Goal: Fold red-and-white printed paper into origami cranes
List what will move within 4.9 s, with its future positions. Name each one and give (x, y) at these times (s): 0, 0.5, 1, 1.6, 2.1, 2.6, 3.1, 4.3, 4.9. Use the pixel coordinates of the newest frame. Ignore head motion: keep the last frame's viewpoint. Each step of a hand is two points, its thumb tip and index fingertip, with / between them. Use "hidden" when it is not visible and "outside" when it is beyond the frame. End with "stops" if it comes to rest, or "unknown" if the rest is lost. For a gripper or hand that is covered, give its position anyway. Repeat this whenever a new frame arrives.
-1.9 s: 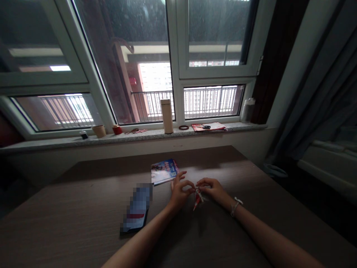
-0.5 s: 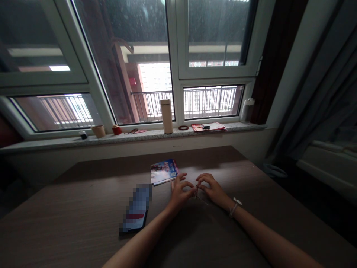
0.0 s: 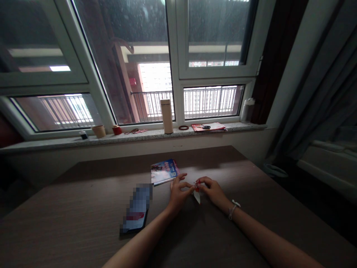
right hand: (197, 185)/(196, 184) (197, 185)/(197, 186) (197, 186)/(197, 187) (197, 187)/(197, 188) (198, 187)/(198, 188) (196, 187)/(197, 189) (197, 186)/(197, 188) (198, 185)/(197, 186) (197, 189)/(199, 192)

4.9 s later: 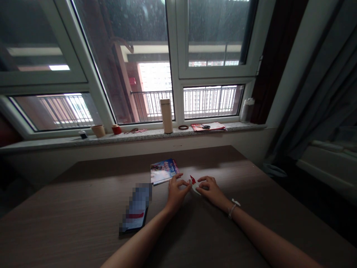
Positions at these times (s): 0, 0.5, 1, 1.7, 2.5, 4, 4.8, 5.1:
left hand: (190, 185)/(189, 187) (187, 182)/(189, 179) (191, 187)/(190, 188) (194, 190)/(192, 190) (192, 188)/(191, 190) (190, 188)/(190, 190) (194, 193)/(193, 181) (193, 191)/(192, 184)

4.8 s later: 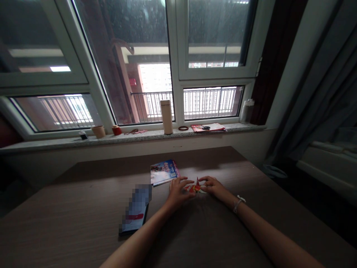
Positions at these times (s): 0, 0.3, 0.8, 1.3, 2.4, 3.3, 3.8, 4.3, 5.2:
red-and-white paper crane: (197, 189) (196, 187) (195, 186) (203, 178) (216, 174) stops
printed paper square, blue and red-white sides: (165, 172) (165, 172) (165, 172) (165, 172) (165, 172) (165, 172) (166, 172) (167, 175) (181, 180)
left hand: (194, 194)/(193, 183) (193, 192)/(192, 185) (192, 190)/(192, 184) (192, 192)/(191, 180) (191, 194)/(192, 185) (185, 188)/(187, 185) (177, 184)/(177, 179) (175, 182)/(176, 179) (190, 187)/(191, 188)
right hand: (199, 187)/(202, 191) (200, 187)/(200, 186) (201, 191)/(201, 187) (207, 182)/(206, 180) (215, 176)/(217, 176) (200, 192)/(194, 188) (200, 192)/(194, 188) (200, 192)/(195, 188) (202, 187)/(197, 181)

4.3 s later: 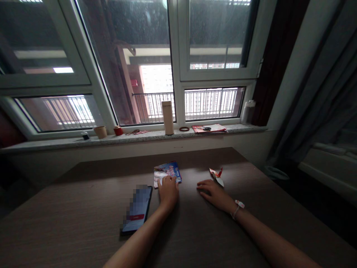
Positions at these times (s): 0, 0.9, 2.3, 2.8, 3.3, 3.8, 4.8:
printed paper square, blue and red-white sides: (168, 176) (182, 181) (192, 196) (192, 197) (193, 196) (192, 197) (195, 194)
left hand: (177, 183)/(177, 179) (191, 188)/(192, 189) (193, 197)/(194, 187) (193, 197)/(189, 186) (193, 197)/(195, 188) (193, 196)/(187, 185) (196, 216)/(194, 191)
right hand: (201, 193)/(196, 189) (203, 187)/(198, 182) (200, 194)/(194, 186) (197, 195)/(200, 183) (199, 196)/(192, 186) (199, 196)/(200, 182) (202, 210)/(197, 192)

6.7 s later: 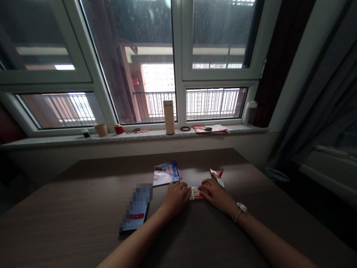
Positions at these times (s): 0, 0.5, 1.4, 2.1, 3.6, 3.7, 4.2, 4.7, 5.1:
left hand: (190, 191)/(193, 190) (189, 191)/(192, 189) (196, 198)/(196, 196) (190, 195)/(191, 189) (191, 194)/(192, 187) (191, 195)/(192, 186) (192, 193)/(192, 187) (193, 191)/(196, 183) (193, 193)/(196, 185)

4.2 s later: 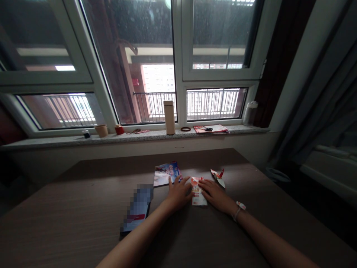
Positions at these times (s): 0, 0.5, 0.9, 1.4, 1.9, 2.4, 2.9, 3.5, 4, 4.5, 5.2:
right hand: (202, 191)/(197, 184) (202, 191)/(197, 184) (203, 193)/(197, 186) (203, 193)/(197, 186) (202, 193)/(196, 186) (202, 192)/(196, 186) (202, 197)/(197, 186) (202, 198)/(197, 186) (202, 190)/(198, 188) (206, 200)/(199, 188) (210, 211)/(200, 186)

